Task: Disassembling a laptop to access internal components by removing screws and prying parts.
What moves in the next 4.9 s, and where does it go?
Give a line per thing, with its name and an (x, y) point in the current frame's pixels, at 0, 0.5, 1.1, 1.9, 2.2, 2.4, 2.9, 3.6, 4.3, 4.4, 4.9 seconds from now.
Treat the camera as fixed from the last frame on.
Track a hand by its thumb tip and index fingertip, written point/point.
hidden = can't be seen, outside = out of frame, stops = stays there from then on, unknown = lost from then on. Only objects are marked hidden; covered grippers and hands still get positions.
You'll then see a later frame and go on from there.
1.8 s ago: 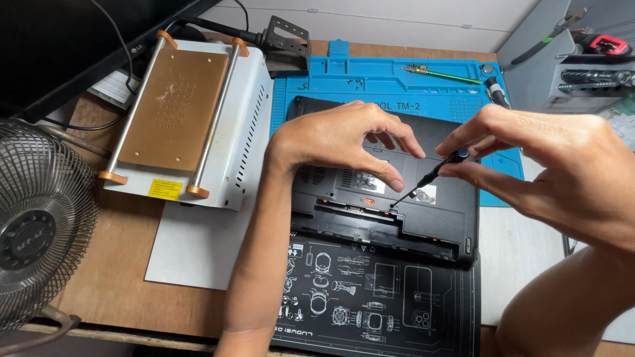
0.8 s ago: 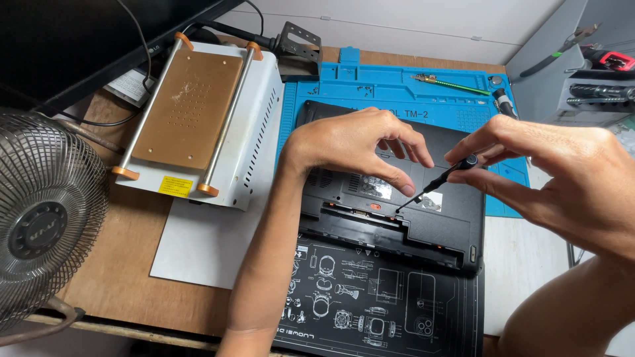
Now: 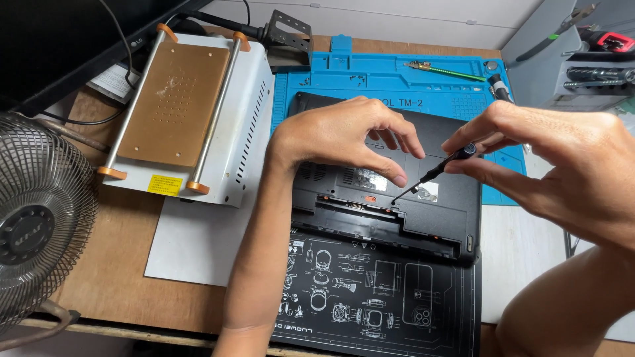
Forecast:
black precision screwdriver with blue cap: (434, 174) (431, 177) (429, 189) (427, 189) (427, 184) (429, 188) stops
left hand: (405, 186)/(420, 165) (405, 186)/(418, 166) (426, 206)/(434, 192) (436, 204)/(433, 197) (431, 194)/(443, 200) (429, 205)/(436, 198) (431, 202)/(436, 199) (431, 202)/(436, 202) (429, 205)/(434, 204) stops
right hand: (447, 170)/(450, 156) (446, 178)/(450, 159) (438, 189)/(484, 180) (446, 188)/(478, 178) (453, 182)/(445, 170) (447, 188)/(462, 176) (447, 186)/(460, 173) (451, 188)/(470, 178) (451, 194)/(470, 182) (449, 194)/(482, 187) (457, 188)/(456, 177)

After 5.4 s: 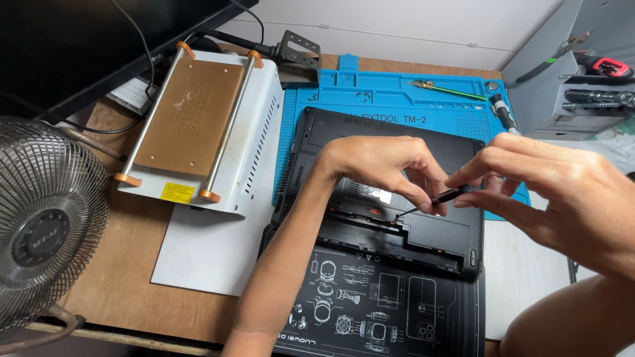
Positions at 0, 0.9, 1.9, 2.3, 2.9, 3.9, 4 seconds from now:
black precision screwdriver with blue cap: (437, 201) (435, 202) (436, 195) (439, 197) (412, 96) (430, 106) (432, 116)
left hand: (432, 216)/(437, 216) (430, 216)/(434, 217) (352, 55)/(358, 62) (347, 49)/(355, 58) (358, 106)/(354, 102) (357, 147)/(348, 119) (359, 157)/(354, 133)
right hand: (462, 201)/(449, 191) (456, 210)/(453, 187) (457, 201)/(467, 182) (466, 200)/(467, 178) (430, 100)/(446, 94) (467, 98)/(476, 86) (465, 109)/(475, 97)

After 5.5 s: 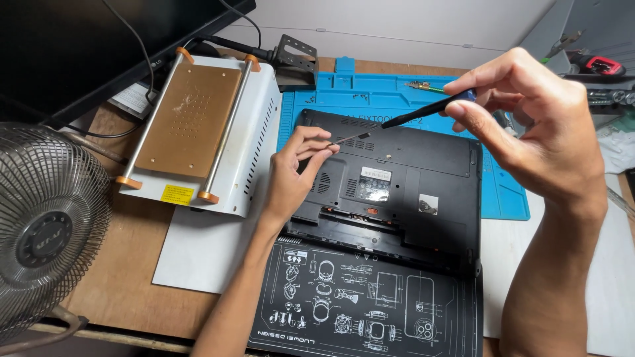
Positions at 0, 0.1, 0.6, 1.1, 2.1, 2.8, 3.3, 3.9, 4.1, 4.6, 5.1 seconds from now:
black precision screwdriver with blue cap: (405, 118) (405, 119) (403, 123) (369, 106) (340, 106) (333, 106) (339, 103) (336, 105) stops
left hand: (330, 151)/(328, 139) (331, 153)/(331, 140) (332, 156)/(338, 149) (328, 154)/(326, 125) (314, 155)/(322, 139) (313, 162)/(319, 143) (312, 160)/(313, 137) stops
right hand: (450, 107)/(456, 89) (447, 109)/(452, 91) (440, 112)/(448, 98) (385, 94)/(410, 78) (343, 93)/(355, 68) (330, 82)/(345, 62) (339, 82)/(358, 65) (339, 83)/(350, 67) (335, 85)/(355, 67) (340, 83)/(355, 68) (331, 96)/(355, 72)

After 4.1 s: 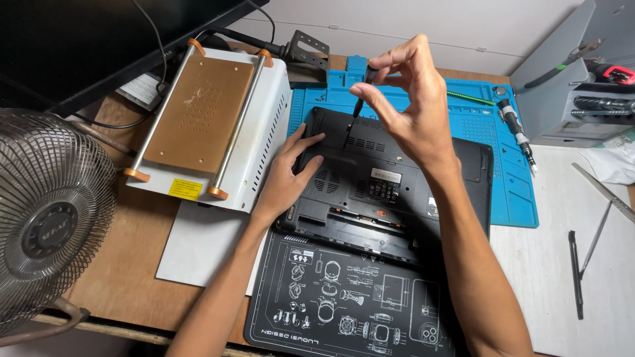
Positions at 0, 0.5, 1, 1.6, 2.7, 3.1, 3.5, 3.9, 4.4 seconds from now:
black precision screwdriver with blue cap: (358, 106) (358, 105) (357, 108) (358, 106) (410, 77) (402, 71) (370, 92) (363, 99) (359, 104)
left hand: (321, 158)/(324, 135) (321, 157)/(324, 135) (321, 158)/(324, 135) (320, 157)/(324, 134) (321, 158)/(324, 135) (323, 160)/(324, 138) (326, 163)/(323, 144) (323, 160)/(323, 147) (322, 159)/(322, 158)
right hand: (356, 84)/(377, 66) (361, 82)/(377, 67) (350, 95)/(377, 72) (354, 97)/(371, 101) (413, 68)/(414, 63) (406, 54)/(418, 50) (375, 78)/(382, 65) (366, 88)/(372, 77) (362, 94)/(367, 84)

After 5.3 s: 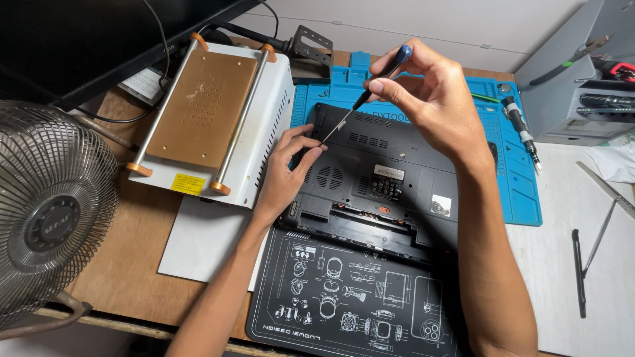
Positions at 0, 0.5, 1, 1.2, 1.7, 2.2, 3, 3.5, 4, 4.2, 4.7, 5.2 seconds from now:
black precision screwdriver with blue cap: (365, 95) (365, 97) (363, 98) (360, 96) (360, 95) (353, 101) (356, 100) (357, 99) (427, 83) (493, 96) (583, 135) (567, 139)
left hand: (319, 150)/(325, 148) (316, 148)/(325, 149) (318, 150)/(325, 152) (317, 149)/(324, 151) (318, 150)/(324, 151) (321, 153)/(324, 152) (327, 158)/(325, 143) (328, 161)/(325, 143) stops
right hand: (369, 83)/(376, 78) (372, 85)/(375, 77) (365, 86)/(373, 78) (365, 85)/(370, 69) (365, 86)/(370, 69) (354, 93)/(358, 83) (358, 90)/(363, 81) (361, 89)/(364, 78) (434, 74)/(444, 56) (506, 86)/(520, 66) (590, 125)/(606, 109) (572, 129)/(579, 119)

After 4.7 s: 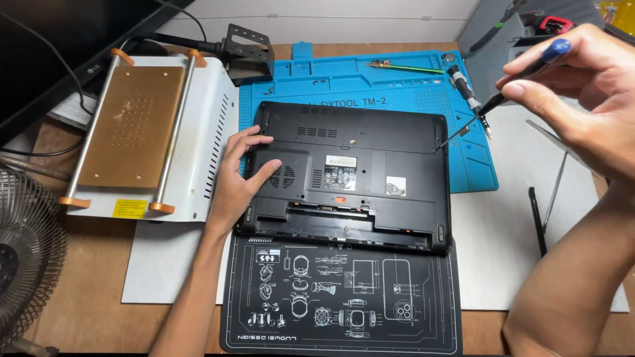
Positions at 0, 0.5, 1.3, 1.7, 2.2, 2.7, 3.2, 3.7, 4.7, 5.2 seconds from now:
black precision screwdriver with blue cap: (499, 97) (488, 103) (488, 110) (495, 116) (491, 117) (489, 120) (487, 118) (487, 119) (491, 118) (494, 120)
right hand: (503, 87)/(515, 68) (491, 93)/(495, 82) (490, 105)/(499, 91) (499, 76)/(543, 107) (488, 91)/(504, 85) (490, 103)/(498, 86) (502, 99)/(488, 84) (491, 105)/(498, 85) (482, 88)/(511, 94) (489, 93)/(529, 110)

